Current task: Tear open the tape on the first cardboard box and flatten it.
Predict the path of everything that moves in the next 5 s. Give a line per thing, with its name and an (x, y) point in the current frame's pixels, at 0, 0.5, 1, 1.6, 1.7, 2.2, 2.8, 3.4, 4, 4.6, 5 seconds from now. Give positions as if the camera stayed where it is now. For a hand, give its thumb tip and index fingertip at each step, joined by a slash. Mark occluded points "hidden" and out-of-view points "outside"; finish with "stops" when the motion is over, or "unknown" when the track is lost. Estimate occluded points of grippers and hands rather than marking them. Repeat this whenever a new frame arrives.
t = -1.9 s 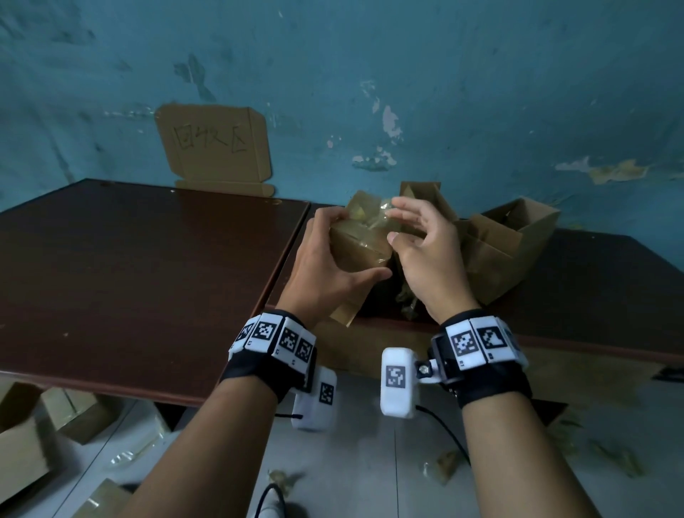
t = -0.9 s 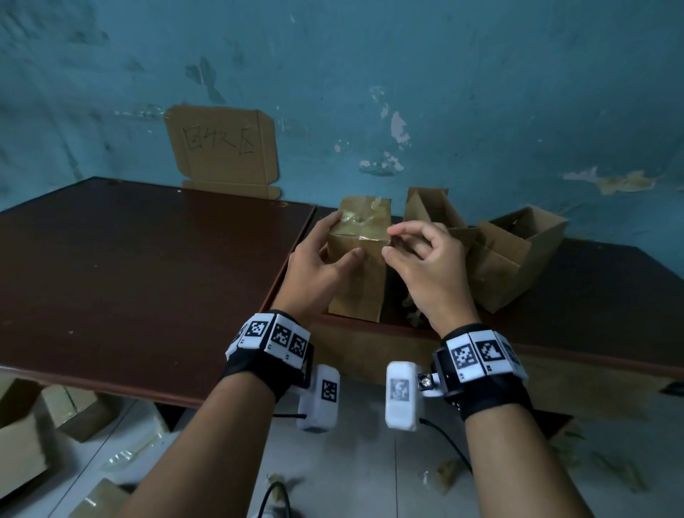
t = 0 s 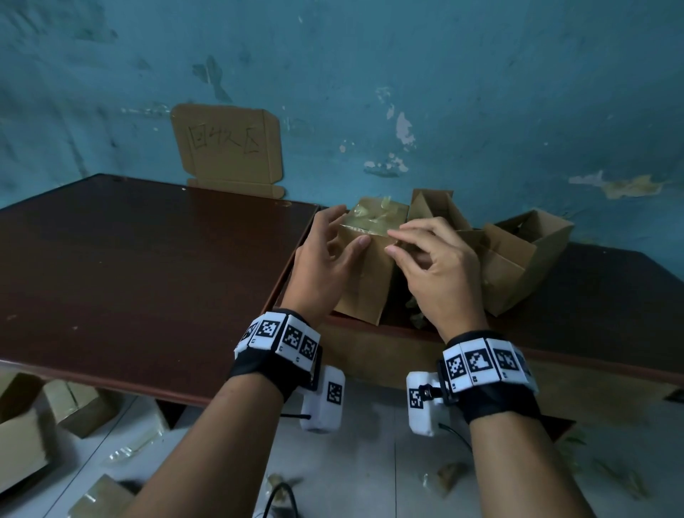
left hand: (365, 238)/(348, 211) (362, 230)/(349, 210) (373, 245)/(366, 222) (373, 251)/(369, 225) (373, 251)/(368, 226) (349, 245)/(350, 216) (341, 238)/(346, 219) (341, 241)/(347, 223) (345, 240)/(346, 225) (359, 243)/(362, 234) (362, 239)/(362, 234)
right hand: (394, 246)/(395, 232) (396, 237)/(394, 234) (392, 251)/(387, 234) (393, 246)/(393, 240) (395, 244)/(394, 239) (401, 252)/(400, 238) (397, 254)/(399, 241) (403, 253)/(404, 240) (403, 252)/(403, 238) (369, 257)/(379, 235) (367, 251)/(377, 246)

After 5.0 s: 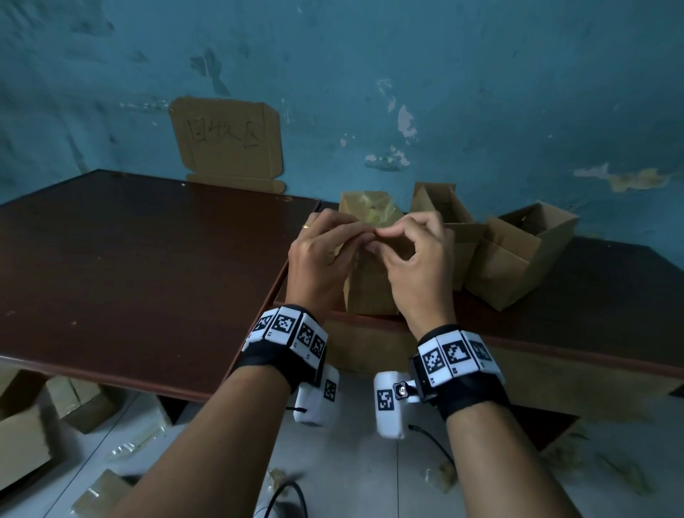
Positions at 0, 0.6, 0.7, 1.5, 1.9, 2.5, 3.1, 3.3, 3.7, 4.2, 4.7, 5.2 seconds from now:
left hand: (363, 232)/(363, 227) (364, 240)/(364, 233) (362, 238)/(364, 233) (356, 227)/(350, 231) (355, 225)/(346, 231) (358, 235)/(356, 235) (358, 226)/(349, 231) (369, 236)/(354, 230) (373, 233)/(354, 229) (377, 236)/(357, 231) (357, 235)/(354, 232) (361, 237)/(353, 234)
right hand: (368, 244)/(378, 239) (383, 233)/(379, 229) (388, 236)/(378, 230) (369, 249)/(369, 229) (372, 242)/(379, 237) (392, 230)/(389, 228) (381, 237)/(388, 232) (389, 233)/(393, 234) (393, 230)/(397, 233) (390, 229)/(394, 232) (377, 230)/(374, 224) (376, 226)/(377, 227)

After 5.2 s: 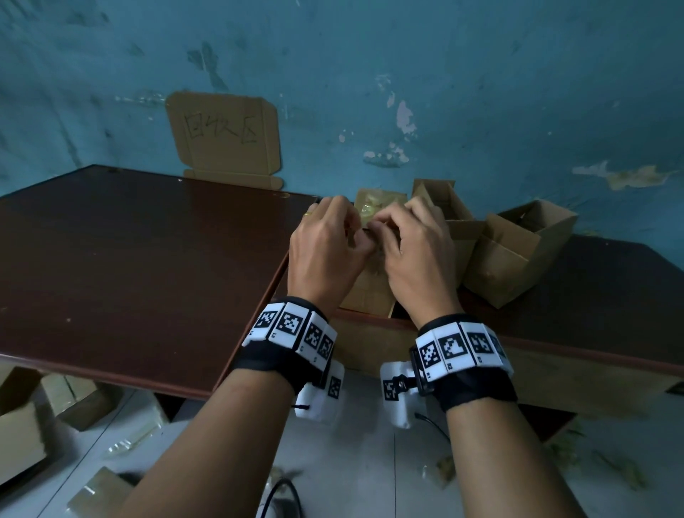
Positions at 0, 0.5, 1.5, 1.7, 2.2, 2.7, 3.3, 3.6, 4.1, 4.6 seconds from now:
left hand: (360, 233)/(352, 230) (368, 236)/(350, 228) (365, 248)/(351, 241) (355, 249)/(347, 250) (375, 258)/(347, 243) (341, 254)/(337, 250) (333, 222)/(321, 235) (342, 215)/(325, 230) (368, 202)/(334, 237) (362, 217)/(346, 225)
right hand: (375, 223)/(376, 223) (383, 220)/(384, 226) (385, 221)/(386, 227) (383, 224)/(385, 228) (379, 223)/(380, 228) (379, 223)/(380, 227) (370, 237)/(370, 225) (357, 231)/(369, 225) (371, 220)/(370, 202) (381, 218)/(383, 220)

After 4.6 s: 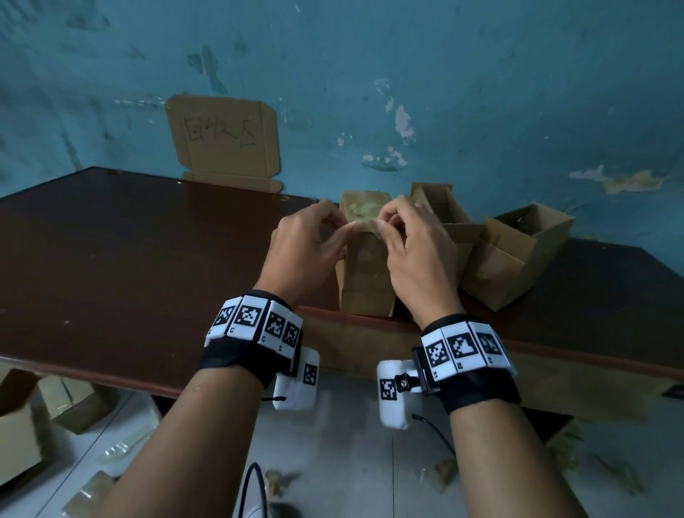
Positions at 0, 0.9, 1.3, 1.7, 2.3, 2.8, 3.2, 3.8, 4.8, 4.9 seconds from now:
strip of clear packing tape: (364, 215) (373, 219) (370, 217) (368, 218) (371, 217) (371, 219) (373, 219) (380, 218) (372, 216) (373, 216)
left hand: (360, 221)/(344, 228) (367, 228)/(352, 232) (368, 229)/(355, 231) (380, 223)/(357, 227) (375, 218)/(356, 222) (373, 221)/(353, 228) (373, 221)/(356, 225) (380, 225)/(359, 232) (377, 225)/(357, 235) (375, 230)/(365, 231)
right hand: (379, 221)/(380, 224) (400, 223)/(395, 217) (387, 230)/(389, 228) (396, 220)/(394, 224) (393, 239)/(404, 237) (408, 247)/(405, 237) (411, 248)/(403, 239) (423, 228)/(416, 228) (384, 214)/(385, 216) (375, 222)/(387, 211)

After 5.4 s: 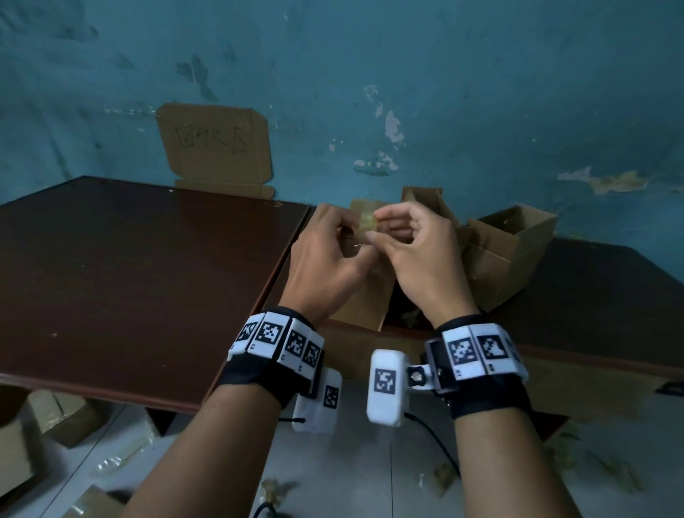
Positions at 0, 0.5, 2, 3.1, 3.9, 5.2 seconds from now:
strip of clear packing tape: (366, 224) (374, 229) (374, 237) (374, 249) (371, 243) (365, 243)
left hand: (375, 241)/(362, 233) (380, 238)/(370, 224) (366, 239)/(363, 243) (361, 249)/(354, 257) (371, 272)/(362, 227) (354, 250)/(357, 233)
right hand: (369, 235)/(377, 217) (384, 226)/(382, 223) (381, 240)/(381, 238) (379, 252)/(381, 254) (378, 251)/(383, 244) (380, 246)/(378, 242)

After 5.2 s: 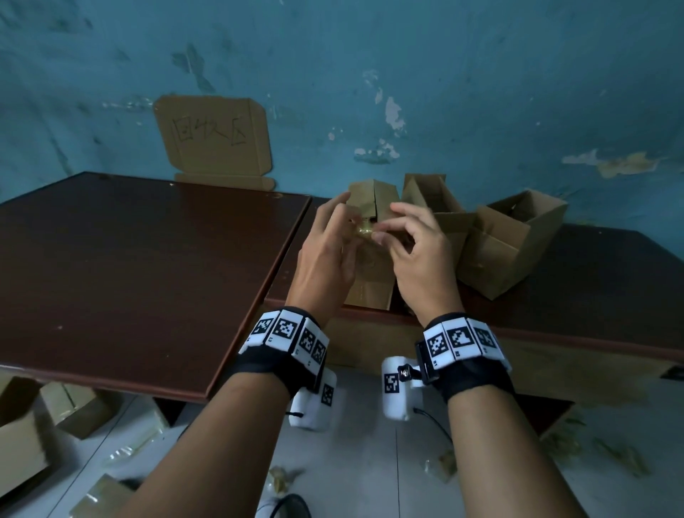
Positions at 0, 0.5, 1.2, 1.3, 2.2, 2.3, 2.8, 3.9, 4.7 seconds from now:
small brown cardboard box: (371, 247) (369, 247) (364, 247) (367, 247) (365, 246) (365, 246) (365, 242) (359, 215) (359, 214)
strip of clear packing tape: (366, 230) (369, 237) (370, 250) (365, 247) (376, 226) (373, 233) (429, 289) hidden hidden
left hand: (355, 237)/(357, 220) (350, 243)/(349, 242) (355, 251)/(352, 260) (357, 244)/(346, 244) (367, 223)/(366, 240) (368, 220)/(369, 241) (366, 224)/(339, 217) (380, 260)/(326, 209) (371, 228)/(332, 210)
right hand: (381, 233)/(379, 229) (364, 262)/(370, 231) (369, 260)/(369, 246) (373, 251)/(373, 247) (378, 231)/(384, 210) (380, 234)/(387, 206) (436, 287)/(438, 283) (372, 217)/(383, 210) (361, 238)/(380, 212)

